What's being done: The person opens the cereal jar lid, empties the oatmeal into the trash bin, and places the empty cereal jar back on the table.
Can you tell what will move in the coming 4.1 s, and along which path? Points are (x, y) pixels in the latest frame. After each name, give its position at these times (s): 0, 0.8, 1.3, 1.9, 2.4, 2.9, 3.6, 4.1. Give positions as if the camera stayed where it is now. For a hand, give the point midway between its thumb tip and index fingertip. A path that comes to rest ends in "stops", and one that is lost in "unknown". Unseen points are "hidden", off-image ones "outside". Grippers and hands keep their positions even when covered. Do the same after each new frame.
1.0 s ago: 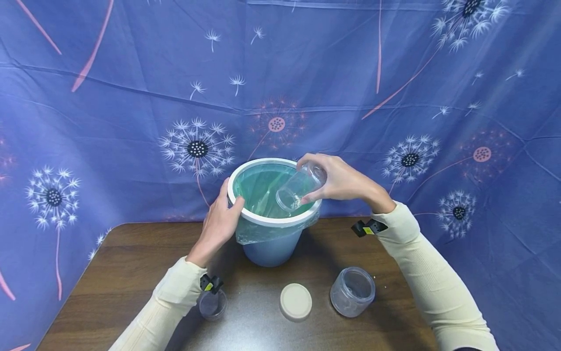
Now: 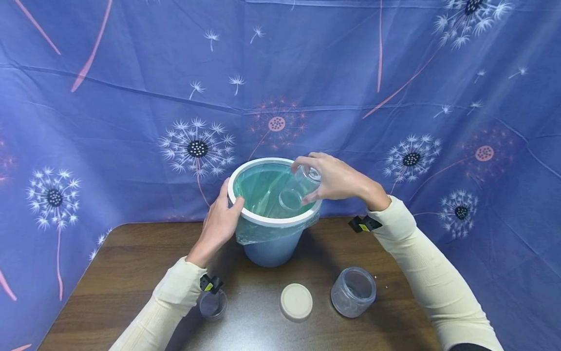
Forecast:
tall clear plastic cereal jar: (300, 187) (298, 182) (296, 180) (296, 181) (297, 181) (299, 177) (303, 178) (307, 176)
right hand: (302, 189) (308, 181) (306, 169) (299, 180) (301, 180) (304, 177) (307, 175) (311, 173)

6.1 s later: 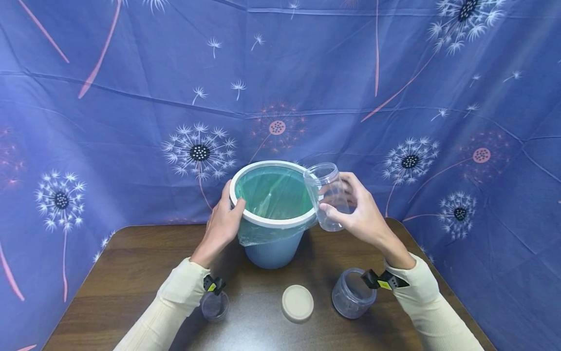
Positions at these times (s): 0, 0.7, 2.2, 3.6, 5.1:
tall clear plastic cereal jar: (328, 197) (324, 210) (296, 250) (256, 287) (257, 293)
right hand: (330, 194) (327, 207) (296, 251) (255, 290) (256, 297)

